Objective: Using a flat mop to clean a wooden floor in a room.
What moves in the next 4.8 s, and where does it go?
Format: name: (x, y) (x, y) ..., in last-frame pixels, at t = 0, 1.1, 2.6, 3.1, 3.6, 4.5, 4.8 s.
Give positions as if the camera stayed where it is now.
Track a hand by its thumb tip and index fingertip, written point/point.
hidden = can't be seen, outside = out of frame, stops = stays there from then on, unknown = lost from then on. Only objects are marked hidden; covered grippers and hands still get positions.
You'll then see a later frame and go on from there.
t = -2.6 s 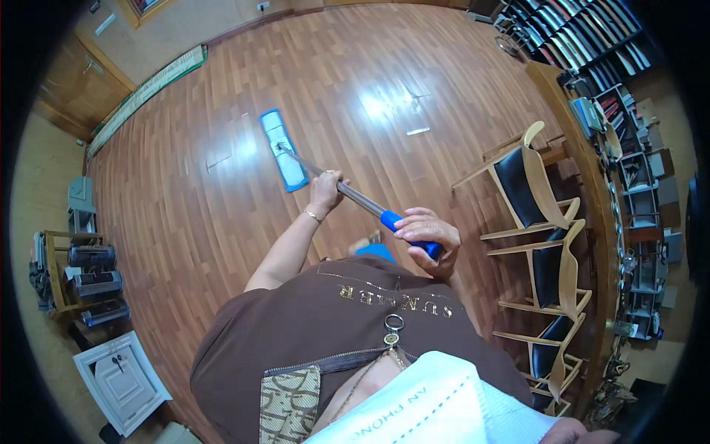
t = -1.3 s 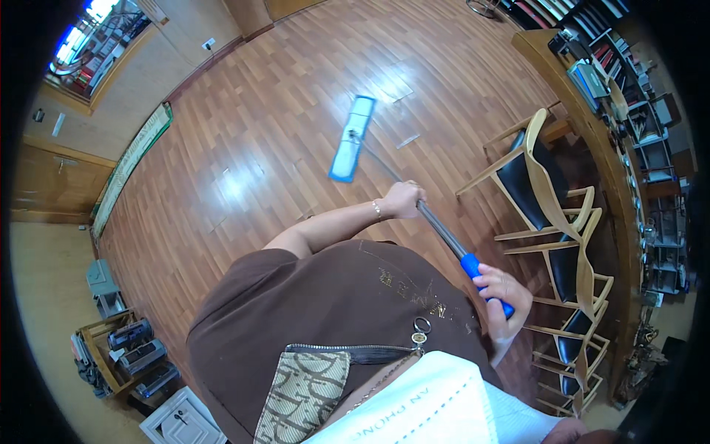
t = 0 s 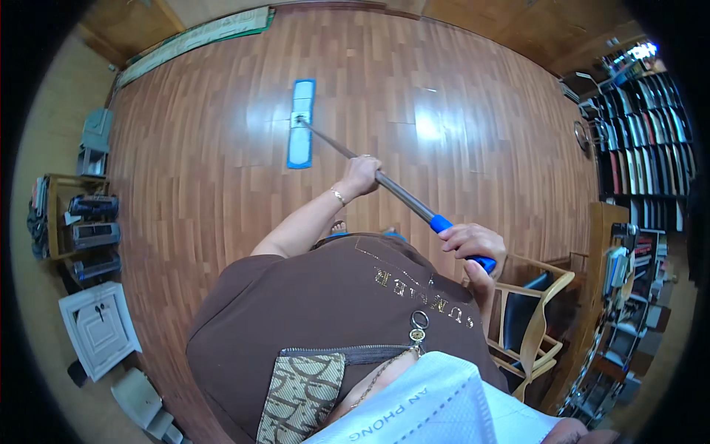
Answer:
flat mop with blue head and metal handle: (301, 122) (338, 81) outside (234, 22) outside outside outside
left hand: (379, 175)/(377, 175) (400, 116)/(398, 118) (359, 22)/(354, 26) (290, 38)/(285, 45) (297, 22)/(295, 26) outside outside
right hand: (463, 268)/(459, 257) (529, 119)/(521, 119) outside outside outside outside outside

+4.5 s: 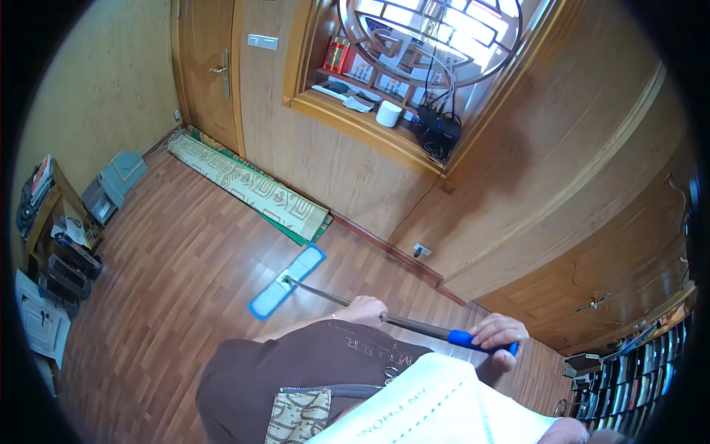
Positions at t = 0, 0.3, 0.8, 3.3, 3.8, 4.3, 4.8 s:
flat mop with blue head and metal handle: (287, 281) (245, 255) (222, 280) (380, 89) (382, 91) (383, 92) (309, 135)
left hand: (377, 321)/(376, 321) (328, 282)/(326, 282) (265, 272)/(261, 277) unknown
right hand: (498, 359)/(482, 345) (421, 294)/(415, 293) (341, 238)/(344, 238) (406, 109)/(402, 109) (405, 108)/(400, 109) (408, 112)/(404, 113) (381, 125)/(378, 126)

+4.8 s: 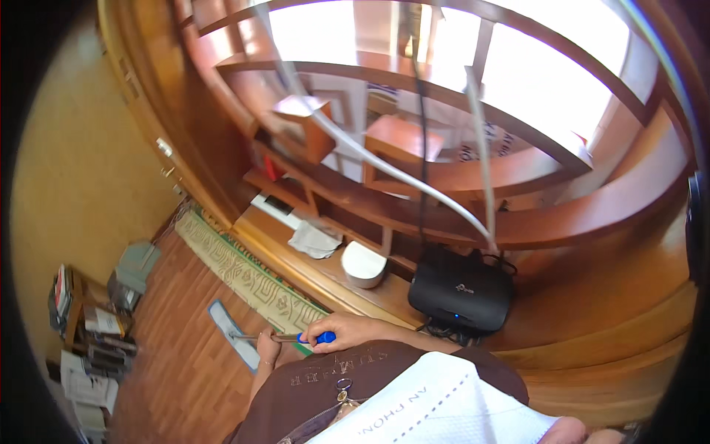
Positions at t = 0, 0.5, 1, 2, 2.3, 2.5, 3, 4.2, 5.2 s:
flat mop with blue head and metal handle: (235, 335) (213, 370) (204, 414) (274, 356) (281, 351) (265, 365) outside outside outside
left hand: (280, 333)/(275, 336) (269, 342)/(268, 347) (236, 384)/(237, 390) (295, 362)/(291, 365) (306, 355)/(302, 358) (298, 363)/(296, 368) (266, 418)/(270, 423) (246, 427)/(245, 427) outside
right hand: (317, 352)/(317, 347) (269, 332)/(269, 330) (226, 393)/(229, 392) (322, 390)/(324, 376) (350, 399)/(351, 385) (342, 413)/(337, 398) (264, 438)/(259, 432) outside outside

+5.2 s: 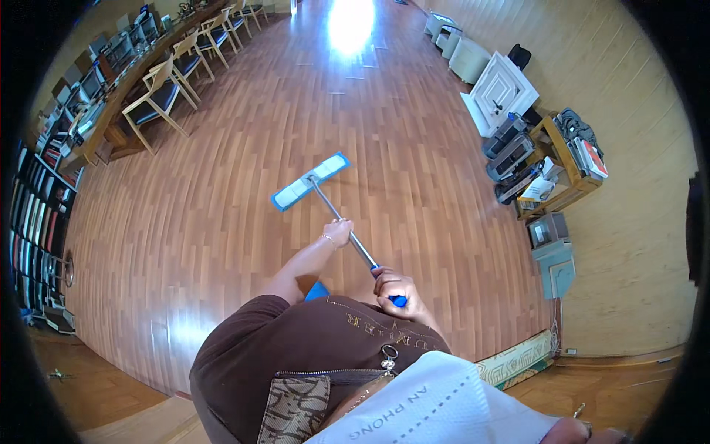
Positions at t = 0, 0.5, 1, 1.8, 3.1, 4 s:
flat mop with blue head and metal handle: (311, 180) (352, 181) (336, 145) (256, 122) (361, 85) (282, 59)
left hand: (349, 234)/(350, 232) (411, 271)/(411, 271) (395, 224)/(392, 222) (307, 160)/(301, 166) (403, 147)/(401, 147) (322, 94)/(318, 96)
right hand: (381, 300)/(389, 302) (484, 332)/(483, 330) (421, 243)/(436, 243) (349, 138)/(354, 134) (435, 108)/(443, 114) (340, 60)/(338, 54)

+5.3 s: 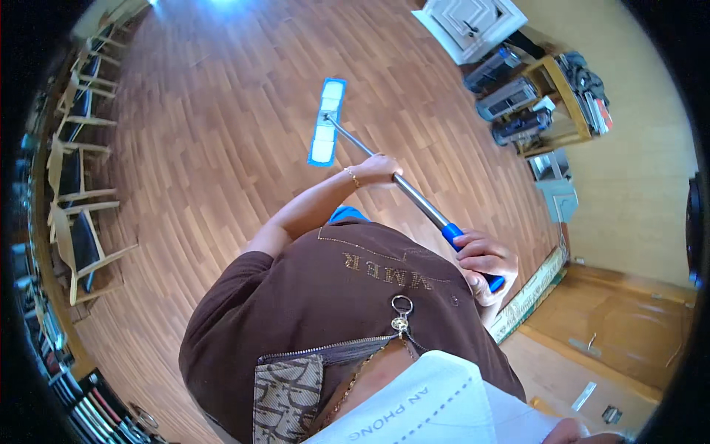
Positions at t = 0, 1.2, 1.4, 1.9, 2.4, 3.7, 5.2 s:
flat mop with blue head and metal handle: (327, 120) (337, 166) (348, 149) (337, 51) (359, 14) (218, 15) outside
left hand: (391, 182)/(389, 180) (360, 155)/(353, 165) (361, 143)/(355, 154) (373, 94)/(363, 97) (412, 91)/(410, 87) (279, 35)/(275, 42) outside
right hand: (463, 278)/(464, 262) (502, 178)/(500, 178) (504, 148)/(503, 149) (489, 113)/(488, 108) (519, 99)/(510, 85) outside outside

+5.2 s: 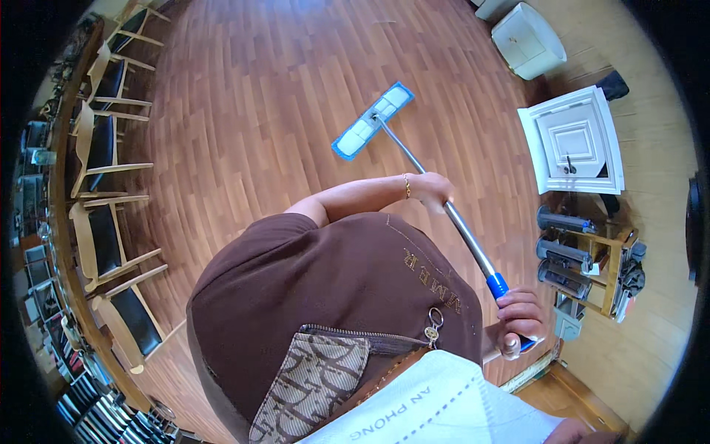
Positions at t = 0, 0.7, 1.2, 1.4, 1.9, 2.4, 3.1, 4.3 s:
flat mop with blue head and metal handle: (374, 119) (265, 86) (208, 108) (204, 100) (262, 37) (346, 11) outside outside
left hand: (440, 211)/(436, 205) (355, 128)/(347, 129) (297, 115)/(290, 120) (291, 104)/(286, 111) (343, 70)/(334, 75) (405, 87)/(405, 83) (357, 36)/(352, 36) (311, 17)/(305, 19)
right hand: (505, 342)/(507, 326) (377, 204)/(380, 180) (332, 133)/(327, 128) (343, 98)/(337, 93) (396, 37)/(396, 37) (465, 56)/(466, 55) outside outside

